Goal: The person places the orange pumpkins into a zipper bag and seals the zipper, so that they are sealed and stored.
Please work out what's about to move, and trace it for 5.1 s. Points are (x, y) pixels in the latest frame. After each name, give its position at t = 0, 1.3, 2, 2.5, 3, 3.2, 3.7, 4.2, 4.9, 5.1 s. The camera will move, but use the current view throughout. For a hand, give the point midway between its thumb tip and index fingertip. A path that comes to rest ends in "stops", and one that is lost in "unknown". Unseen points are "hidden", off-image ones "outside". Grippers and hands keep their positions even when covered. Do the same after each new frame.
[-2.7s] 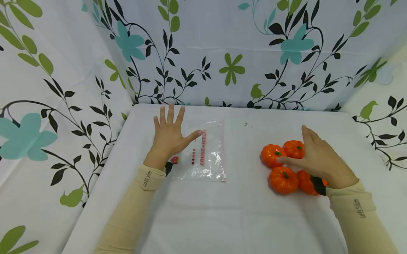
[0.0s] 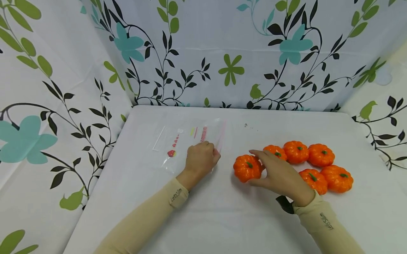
clear plastic zipper bag: (187, 146) (192, 142) stops
small orange pumpkin: (247, 169) (225, 151) hidden hidden (202, 154) (199, 154) (194, 153) stops
left hand: (209, 152) (212, 149) (216, 152) (218, 151) (222, 152) stops
right hand: (245, 166) (220, 152) (215, 158) (221, 152) (219, 157) (218, 158) (218, 158) (243, 146) (263, 142) (266, 146)

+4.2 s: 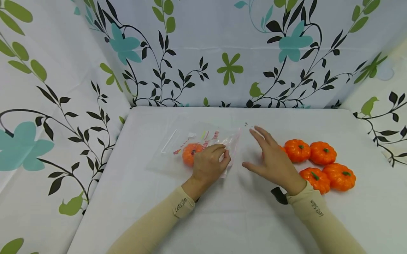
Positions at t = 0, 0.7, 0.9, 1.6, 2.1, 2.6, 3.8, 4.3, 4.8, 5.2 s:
small orange pumpkin: (193, 155) (193, 155) (193, 155) (193, 155) (193, 155) (193, 155) (184, 153) (181, 152) (179, 152) (170, 151)
small orange pumpkin: (274, 156) (274, 156) (274, 156) (272, 156) (258, 152) (235, 153) (204, 152) (203, 153) (201, 154) (193, 156)
right hand: (242, 147) (263, 143) (266, 146) (272, 156) (255, 153) (232, 155) (217, 158) (224, 154) (222, 159) (219, 159)

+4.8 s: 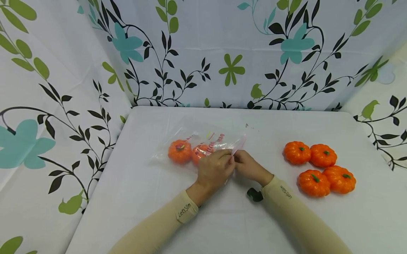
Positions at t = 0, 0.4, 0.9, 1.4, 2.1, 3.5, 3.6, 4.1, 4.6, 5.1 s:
small orange pumpkin: (180, 152) (171, 151) stops
small orange pumpkin: (202, 155) (195, 156) stops
small orange pumpkin: (314, 183) (314, 183) (314, 183) (314, 183) (314, 183) (311, 182) (311, 182) (287, 172) (251, 157) (238, 154)
right hand: (223, 160) (220, 160) (223, 158) (244, 156) (281, 161) (305, 181) (304, 182) (280, 171) (248, 154) (233, 154)

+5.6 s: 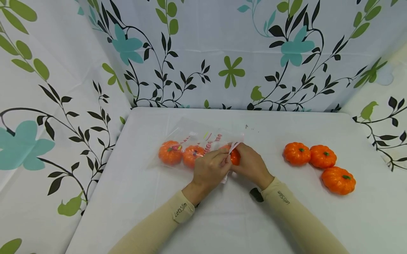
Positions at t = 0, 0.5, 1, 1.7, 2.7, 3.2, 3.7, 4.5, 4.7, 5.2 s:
small orange pumpkin: (231, 155) (229, 154) (225, 152) (213, 141) stops
small orange pumpkin: (297, 154) (297, 154) (297, 154) (297, 154) (297, 154) (297, 154) (297, 154) (293, 155) (289, 154) (269, 156)
right hand: (224, 155) (233, 158) (230, 162) (220, 150) (261, 149) (289, 147) (291, 149) (290, 155) (284, 154) (265, 155)

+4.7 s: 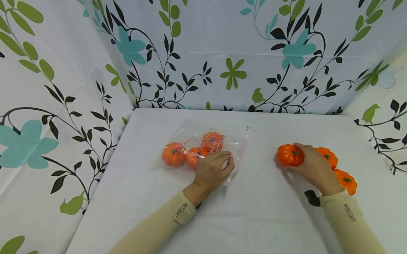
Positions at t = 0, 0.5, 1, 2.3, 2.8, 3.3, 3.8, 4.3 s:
small orange pumpkin: (212, 143) (212, 143) (212, 143) (212, 143) (212, 143) (201, 137) (193, 136) (190, 137)
small orange pumpkin: (290, 155) (270, 157) (247, 161) (229, 153) (229, 153) (220, 145) (214, 141) (212, 139)
right hand: (285, 156) (266, 157) (244, 161) (229, 157) (235, 161) (231, 155) (223, 146) (224, 145)

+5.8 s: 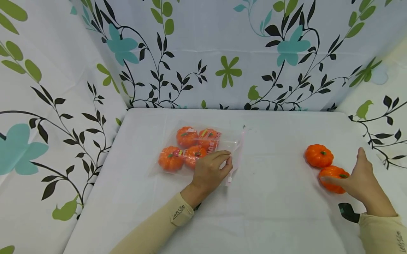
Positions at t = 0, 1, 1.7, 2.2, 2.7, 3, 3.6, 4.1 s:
small orange pumpkin: (209, 139) (209, 139) (209, 139) (209, 139) (209, 139) (209, 139) (204, 135) (201, 133)
small orange pumpkin: (335, 179) (308, 172) (247, 157) (230, 156) (223, 150) (222, 150) (220, 149) (216, 146)
right hand: (339, 161) (305, 172) (245, 156) (227, 156) (225, 155) (232, 156) (225, 160) (226, 159)

